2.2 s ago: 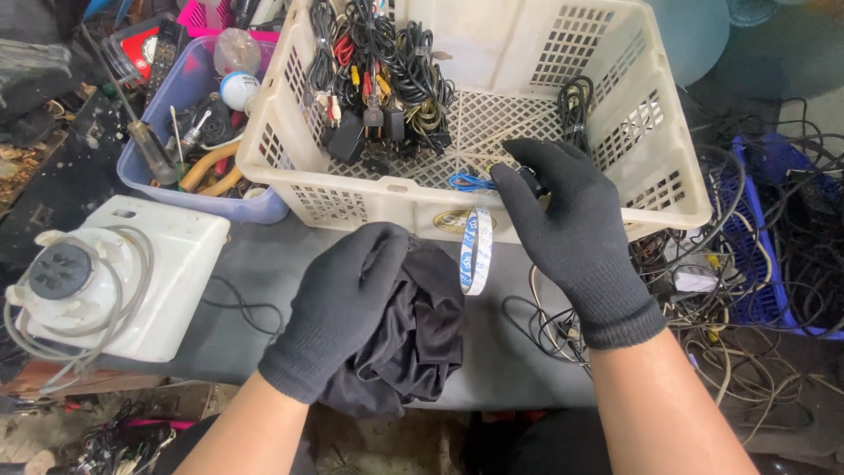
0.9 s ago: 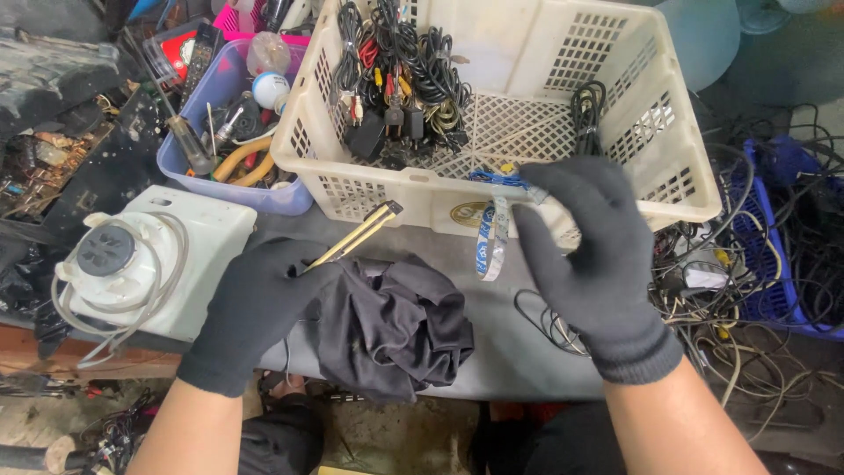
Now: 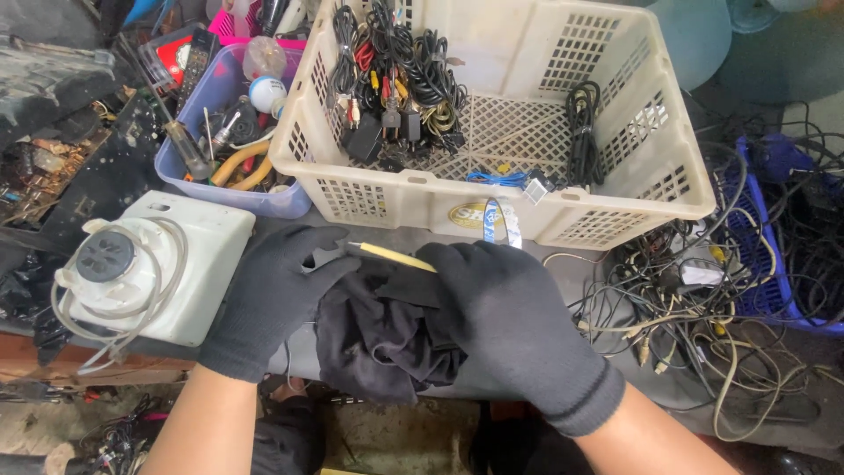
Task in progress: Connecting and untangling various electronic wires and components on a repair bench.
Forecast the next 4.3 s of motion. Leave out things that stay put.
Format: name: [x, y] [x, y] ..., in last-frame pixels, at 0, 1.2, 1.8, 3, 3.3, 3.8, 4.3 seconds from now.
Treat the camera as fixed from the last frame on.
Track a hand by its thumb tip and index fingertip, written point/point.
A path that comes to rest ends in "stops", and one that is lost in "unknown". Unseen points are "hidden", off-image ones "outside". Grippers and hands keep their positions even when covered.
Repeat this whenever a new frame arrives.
yellow utility knife: [400, 257] [543, 168] [535, 173] [547, 161] [550, 166] [544, 169] [532, 170]
left hand: [352, 260]/[349, 234] [519, 264]/[482, 288] [515, 266]/[477, 292] [516, 266]/[471, 286] [442, 180]/[448, 150] [493, 168]/[515, 171] [519, 163]/[517, 168]
right hand: [442, 318]/[423, 261] [553, 181]/[544, 152] [547, 180]/[544, 181] [534, 170]/[598, 179] [544, 174]/[597, 189] [555, 176]/[559, 183] [547, 173]/[542, 176]

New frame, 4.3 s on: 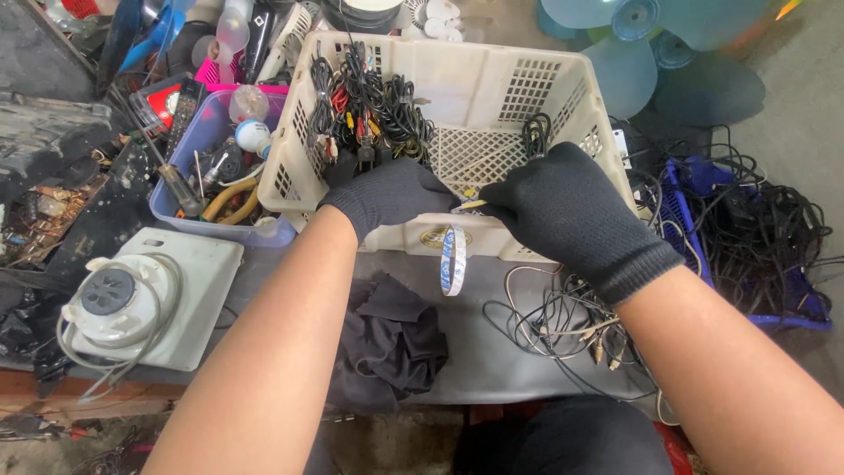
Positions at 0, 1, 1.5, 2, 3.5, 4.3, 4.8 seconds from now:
yellow utility knife: [480, 203] [472, 207] [493, 199] [482, 314] [460, 328] stops
small blue wire bundle: [459, 207] [465, 203] [463, 201] [467, 179] [379, 335] [379, 324] [384, 325]
left hand: [471, 196]/[472, 198] [484, 197]/[472, 191] [467, 196]/[461, 190] [460, 183]/[454, 176] [370, 325]/[386, 331] [365, 317]/[381, 306] [372, 322]/[387, 316]
right hand: [493, 204]/[491, 206] [499, 203]/[495, 209] [516, 206]/[512, 206] [493, 314]/[490, 312] [378, 351]/[366, 322] [386, 321]/[386, 345] [383, 329]/[377, 349]

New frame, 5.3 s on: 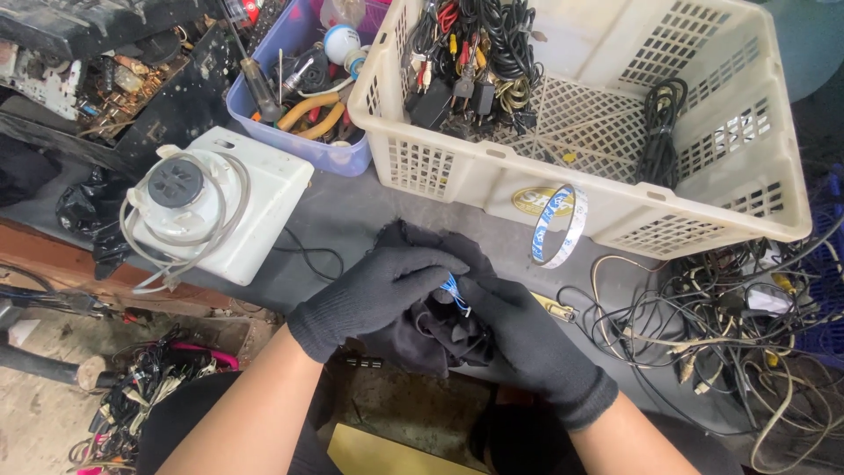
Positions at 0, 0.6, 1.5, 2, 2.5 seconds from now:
small blue wire bundle: [452, 289] [446, 287] [456, 279] [454, 282] [458, 272]
left hand: [447, 271]/[465, 269] [447, 284]/[455, 281] [448, 272]/[458, 270] [441, 279]/[453, 276] [419, 226]/[433, 225]
right hand: [435, 349]/[441, 289] [461, 284]/[439, 289] [460, 293]/[452, 279] [455, 291]/[444, 298] [471, 267]/[453, 289]

